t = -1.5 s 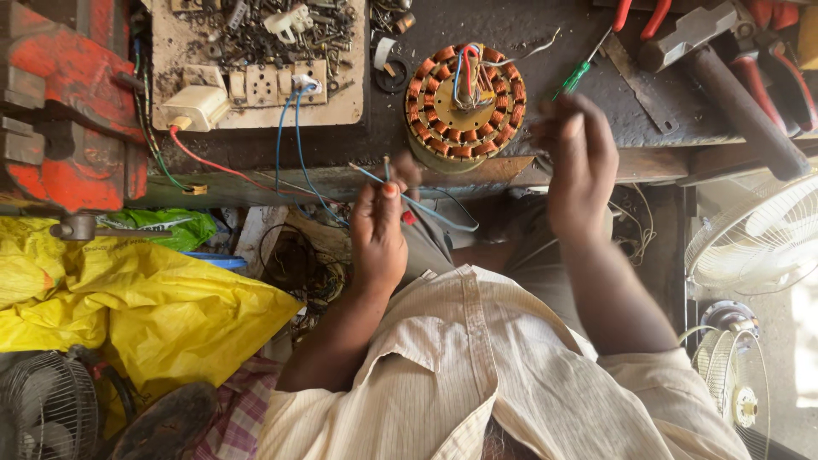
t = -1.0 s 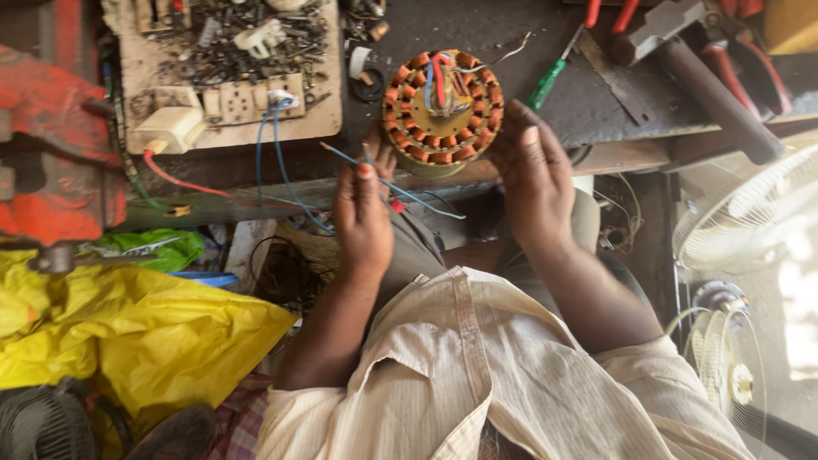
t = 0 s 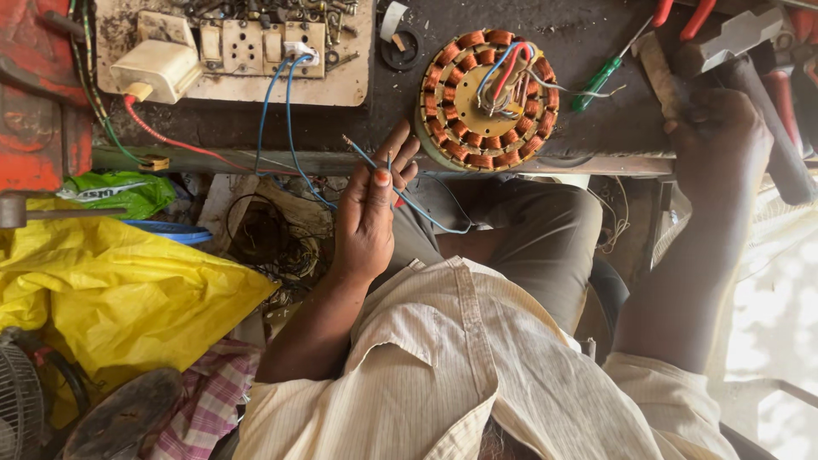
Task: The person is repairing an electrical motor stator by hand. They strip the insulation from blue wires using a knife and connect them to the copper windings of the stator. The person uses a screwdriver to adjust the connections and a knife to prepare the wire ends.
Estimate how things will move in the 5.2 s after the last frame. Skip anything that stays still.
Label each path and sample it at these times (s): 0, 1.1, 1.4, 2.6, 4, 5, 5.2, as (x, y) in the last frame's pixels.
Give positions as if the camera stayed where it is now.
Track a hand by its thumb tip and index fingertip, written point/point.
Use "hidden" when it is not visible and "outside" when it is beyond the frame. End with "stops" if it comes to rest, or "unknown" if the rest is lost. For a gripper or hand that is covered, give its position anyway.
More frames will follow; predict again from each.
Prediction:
copper-wound motor stator: (489, 100) (491, 104) (496, 101) (531, 80) (509, 167) stops
flat metal knife blade: (661, 79) (534, 154) (538, 156) (617, 121) (532, 264) (535, 260) (544, 231)
blue test wire: (415, 207) (426, 218) (431, 219) (475, 207) (489, 295) (469, 306) (463, 303)
blue test wire with red joint: (389, 167) (403, 188) (403, 184) (414, 157) (475, 268) (447, 267) (440, 267)
left hand: (377, 174)/(399, 135) (392, 192)/(415, 177) (395, 191)/(417, 194) (417, 169)/(427, 135) (471, 277)/(478, 278) (445, 277)/(453, 274) (439, 276)/(446, 271)
right hand: (677, 133)/(697, 113) (546, 168)/(556, 158) (547, 165)/(559, 158) (612, 140)/(601, 131) (519, 277)/(515, 267) (523, 260)/(541, 252) (529, 238)/(548, 238)

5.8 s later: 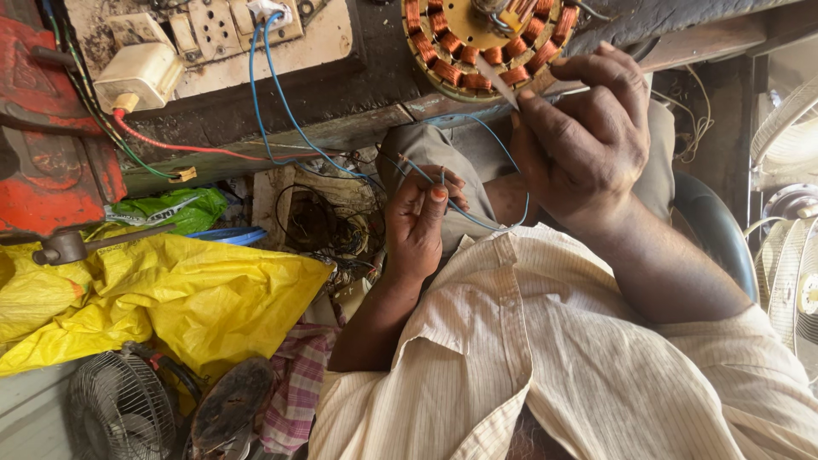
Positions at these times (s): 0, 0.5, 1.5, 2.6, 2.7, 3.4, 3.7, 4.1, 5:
flat metal knife blade: (500, 84) (588, 79) outside stops
blue test wire: (476, 218) (468, 217) (482, 160) (544, 124) (545, 123) (524, 121) stops
blue test wire with red joint: (442, 181) (435, 182) (477, 137) (362, 17) (361, 14) (374, 15) (365, 16) (372, 15) (379, 14)
left hand: (439, 192)/(453, 187) (432, 194)/(445, 189) (477, 151)/(473, 144) (375, 43)/(350, 10) (374, 44)/(348, 12) (382, 47)/(358, 14) (374, 46)/(350, 15) (380, 48)/(359, 15) (388, 50)/(365, 19)
right hand: (520, 111)/(523, 97) (579, 97)/(582, 90) (505, 195)/(531, 167) (563, 151)/(571, 142) (563, 150)/(570, 139) (542, 148)/(543, 132) stops

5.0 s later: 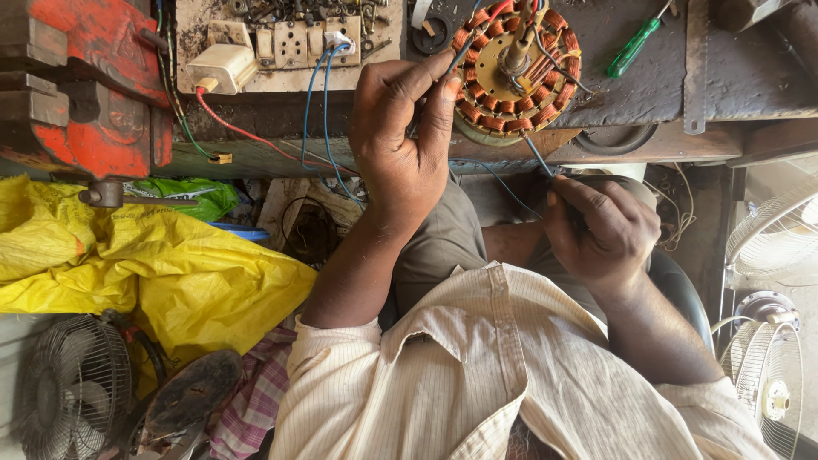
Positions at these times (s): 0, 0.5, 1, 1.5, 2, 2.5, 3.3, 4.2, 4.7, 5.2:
blue test wire: (544, 165) (538, 164) (538, 165) (536, 165) (561, 164) (559, 161) (564, 155) (591, 177) (569, 156) (562, 150)
blue test wire with red joint: (456, 60) (459, 61) (460, 66) (461, 67) (465, 67) (467, 69) (470, 70) (461, 130) (457, 109) (458, 104)
left hand: (454, 87)/(446, 61) (455, 87)/(448, 59) (458, 91)/(450, 62) (460, 90)/(451, 63) (463, 90)/(455, 64) (464, 93)/(458, 65) (467, 93)/(462, 65) (458, 146)/(456, 127) (455, 126)/(451, 106) (454, 122)/(452, 101)
right hand: (552, 192)/(557, 181) (549, 191)/(552, 177) (550, 191)/(553, 179) (547, 193)/(551, 179) (575, 191)/(580, 177) (572, 188)/(578, 174) (582, 179)/(587, 173) (599, 205)/(605, 186) (582, 183)/(587, 167) (575, 174)/(578, 162)

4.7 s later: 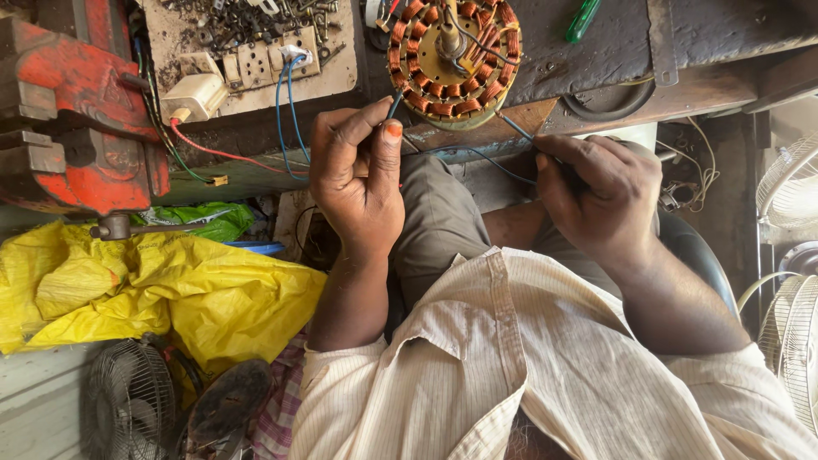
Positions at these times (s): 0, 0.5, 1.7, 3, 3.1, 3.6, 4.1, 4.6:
blue test wire: (525, 134) (516, 129) (509, 131) (509, 129) (509, 131) (510, 129) (513, 132) (516, 133)
blue test wire with red joint: (394, 107) (393, 101) (387, 60) (379, 59) (378, 59) (378, 62) (382, 61) (385, 65)
left hand: (395, 124)/(386, 105) (394, 120)/(385, 100) (389, 84)/(377, 61) (383, 82)/(374, 61) (383, 83)/(372, 60) (382, 86)/(372, 62) (386, 86)/(377, 65) (389, 89)/(377, 66)
right hand: (544, 159)/(544, 142) (533, 151)/(533, 139) (528, 151)/(525, 138) (528, 155)/(526, 139) (528, 153)/(527, 141) (533, 147)/(531, 138) stops

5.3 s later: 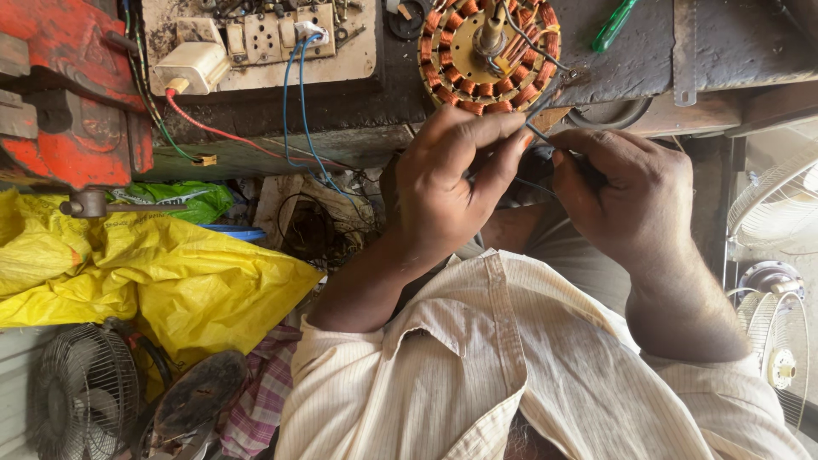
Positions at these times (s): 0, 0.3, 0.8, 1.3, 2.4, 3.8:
blue test wire: (541, 135) (549, 143) (556, 137) (568, 132) (558, 131) (568, 187)
blue test wire with red joint: (533, 114) (551, 93) (560, 90) (550, 94) (545, 92) (531, 210)
left hand: (516, 140)/(507, 117) (543, 117)/(533, 101) (548, 118)/(541, 98) (537, 113)/(536, 97) (533, 111)/(531, 96) (529, 221)/(527, 204)
right hand: (558, 157)/(560, 143) (557, 158)/(561, 145) (561, 155)/(563, 141) (563, 159)/(565, 142) (553, 160)/(555, 141) (563, 215)/(549, 189)

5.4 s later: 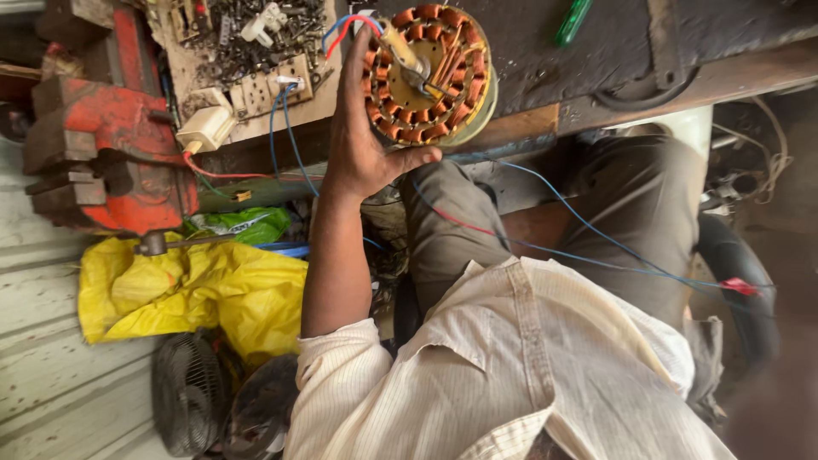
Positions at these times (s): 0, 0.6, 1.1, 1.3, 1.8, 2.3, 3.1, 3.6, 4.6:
copper-wound motor stator: (426, 75) (431, 72) (438, 63) (438, 63) (443, 66) (428, 68) (442, 61) (429, 59) (442, 48)
left hand: (442, 158)/(361, 41) (447, 159)/(367, 42) (327, 94)/(259, 56) (354, 126)/(259, 61) (448, 141)/(358, 33) (394, 128)/(347, 34) (378, 130)/(375, 44) (378, 118)/(358, 30) (407, 134)/(356, 17)
right hand: (719, 240)/(770, 208) (561, 41)/outside (532, 118)/(512, 35) (528, 111)/(527, 10) (500, 111)/(502, 16) (478, 114)/(510, 23) (493, 77)/(522, 7) (484, 87)/outside (503, 105)/outside

